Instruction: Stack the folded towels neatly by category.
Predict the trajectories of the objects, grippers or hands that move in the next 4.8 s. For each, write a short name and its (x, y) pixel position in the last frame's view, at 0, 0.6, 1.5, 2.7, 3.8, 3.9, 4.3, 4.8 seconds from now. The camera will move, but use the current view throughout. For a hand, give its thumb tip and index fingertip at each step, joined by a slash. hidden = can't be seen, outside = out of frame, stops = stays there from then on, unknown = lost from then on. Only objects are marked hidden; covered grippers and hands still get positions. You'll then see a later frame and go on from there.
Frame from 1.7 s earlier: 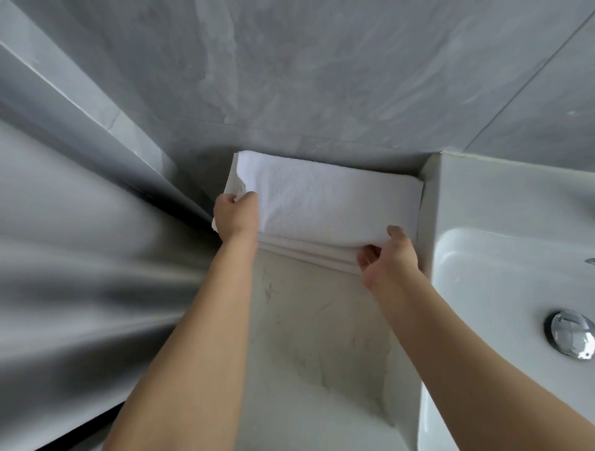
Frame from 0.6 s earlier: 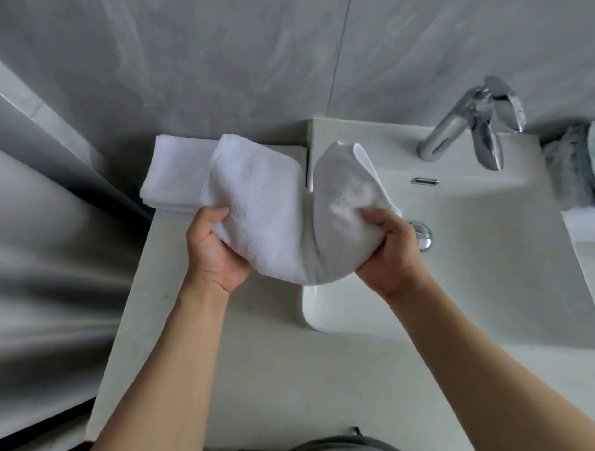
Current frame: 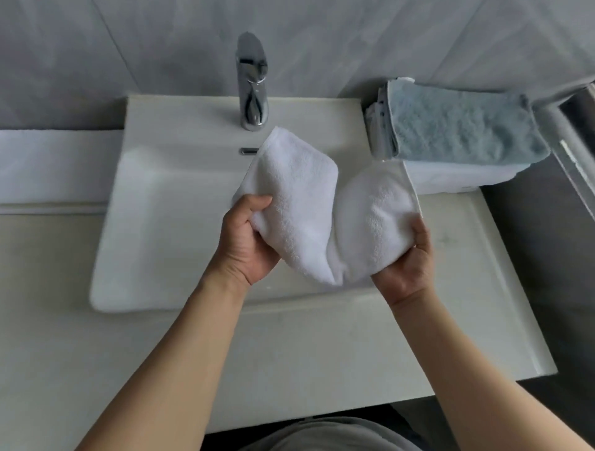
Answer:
white folded towel: (332, 219) (439, 124) (436, 136) (453, 126) stops
white folded towel: (56, 167) (56, 167) (56, 167) (56, 167) (56, 167) (56, 167) outside outside
left hand: (277, 202)/(291, 180) (445, 83)/(444, 75) (409, 114)/(405, 111) (397, 155)/(383, 142) outside outside outside outside
right hand: (406, 211)/(377, 201) (559, 116)/(531, 104) (514, 130)/(513, 131) (472, 170)/(484, 164) (53, 202)/(49, 193) (51, 199)/(45, 196) (107, 185)/(103, 189) (94, 156)/(104, 164)

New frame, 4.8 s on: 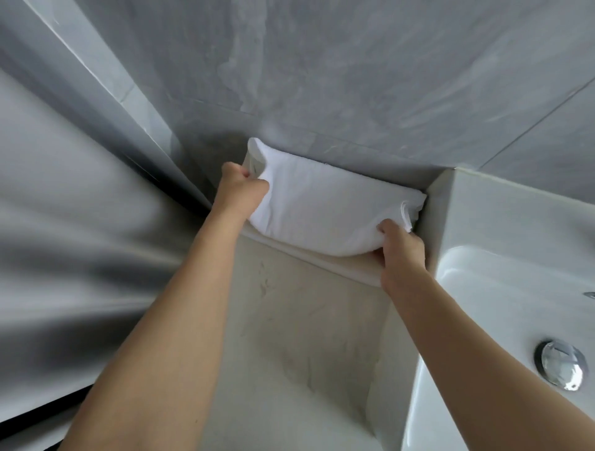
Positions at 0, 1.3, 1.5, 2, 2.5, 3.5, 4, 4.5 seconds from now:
white folded towel: (327, 205) (431, 347) (554, 412) outside outside outside outside outside
left hand: (260, 183)/(251, 177) (421, 398)/(439, 366) outside outside outside outside outside outside
right hand: (377, 223)/(375, 228) (548, 401)/(540, 400) outside outside unknown

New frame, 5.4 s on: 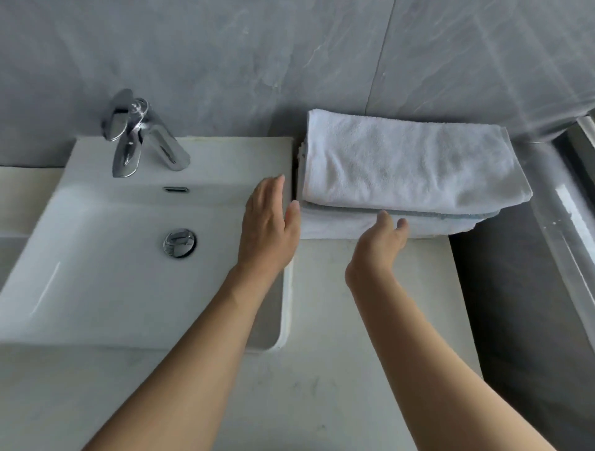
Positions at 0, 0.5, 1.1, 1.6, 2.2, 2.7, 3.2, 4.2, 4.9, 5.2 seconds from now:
cream folded towel: (23, 197) (23, 197) (23, 197) (23, 197) (25, 198) (31, 197) (31, 197) (39, 289) (221, 254) (318, 168)
left hand: (293, 202)/(279, 181) (126, 252)/(137, 235) outside outside outside outside outside outside (111, 241)/(100, 243) (206, 170)/(222, 154)
right hand: (383, 219)/(403, 221) (205, 250)/(219, 232) outside outside (48, 219)/(42, 220) (56, 203)/(49, 205) (44, 192)/(47, 191) (64, 273)/(77, 255) (292, 280)/(301, 246) (411, 191)/(410, 154)

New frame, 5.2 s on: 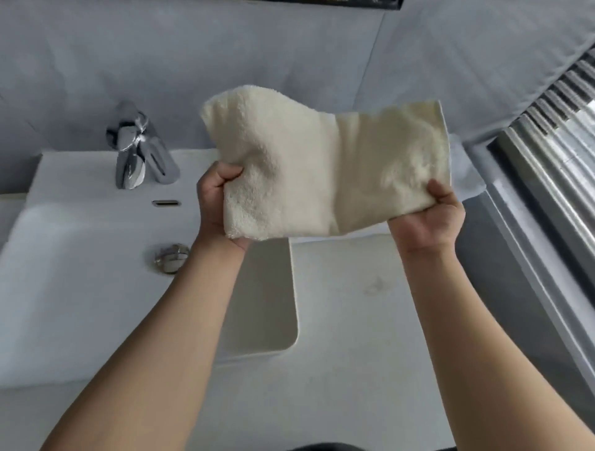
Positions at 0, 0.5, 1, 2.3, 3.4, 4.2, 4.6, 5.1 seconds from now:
cream folded towel: (333, 169) (400, 154) (400, 156) hidden hidden hidden (380, 194) (380, 194)
white folded towel: (9, 214) (9, 214) (9, 214) (9, 214) (25, 232) (1, 300) (148, 308) (278, 252)
left hand: (244, 173)/(263, 157) (336, 152)/(337, 154) (315, 150)/(311, 143) outside outside outside outside/(58, 291) (184, 231)/(226, 214)
right hand: (421, 182)/(410, 155) (457, 167)/(449, 172) (462, 189)/(486, 181) (39, 289)/(41, 263) (4, 231)/(4, 228) outside (179, 294)/(148, 271) (345, 263)/(324, 239)

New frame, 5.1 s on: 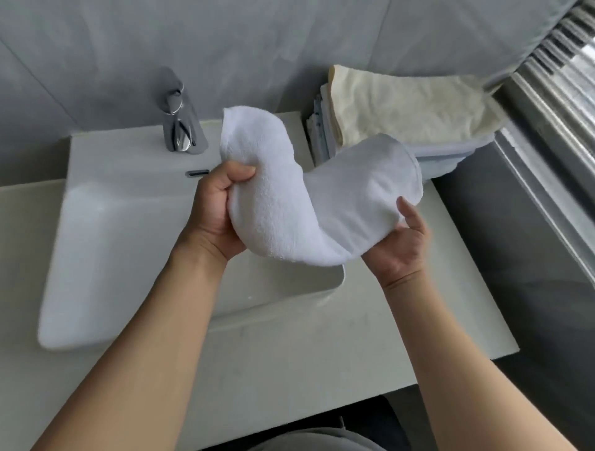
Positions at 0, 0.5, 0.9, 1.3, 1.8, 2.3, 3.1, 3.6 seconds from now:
white folded towel: (400, 152) (400, 152) (400, 152) (400, 152) (400, 152) (367, 161) (351, 164) (353, 162)
white folded towel: (437, 148) (437, 148) (437, 148) (437, 148) (437, 148) (380, 145) (364, 150) (364, 148)
cream folded towel: (414, 107) (414, 107) (414, 107) (414, 107) (414, 107) (356, 161) (342, 165) (344, 164)
white folded towel: (314, 205) (413, 95) (422, 95) (427, 99) (420, 100) (411, 102) stops
left hand: (256, 171)/(284, 158) (334, 85)/(350, 72) (362, 88)/(358, 90) (361, 77)/(367, 78) (345, 86)/(323, 91) (327, 84)/(317, 93) (327, 91)/(310, 112) (331, 87)/(328, 117)
right hand: (390, 197)/(366, 181) (484, 102)/(473, 72) (471, 106)/(473, 105) (475, 128)/(489, 129) (480, 108)/(506, 122) (422, 107)/(452, 142) (410, 110)/(421, 160) (408, 109)/(420, 160)

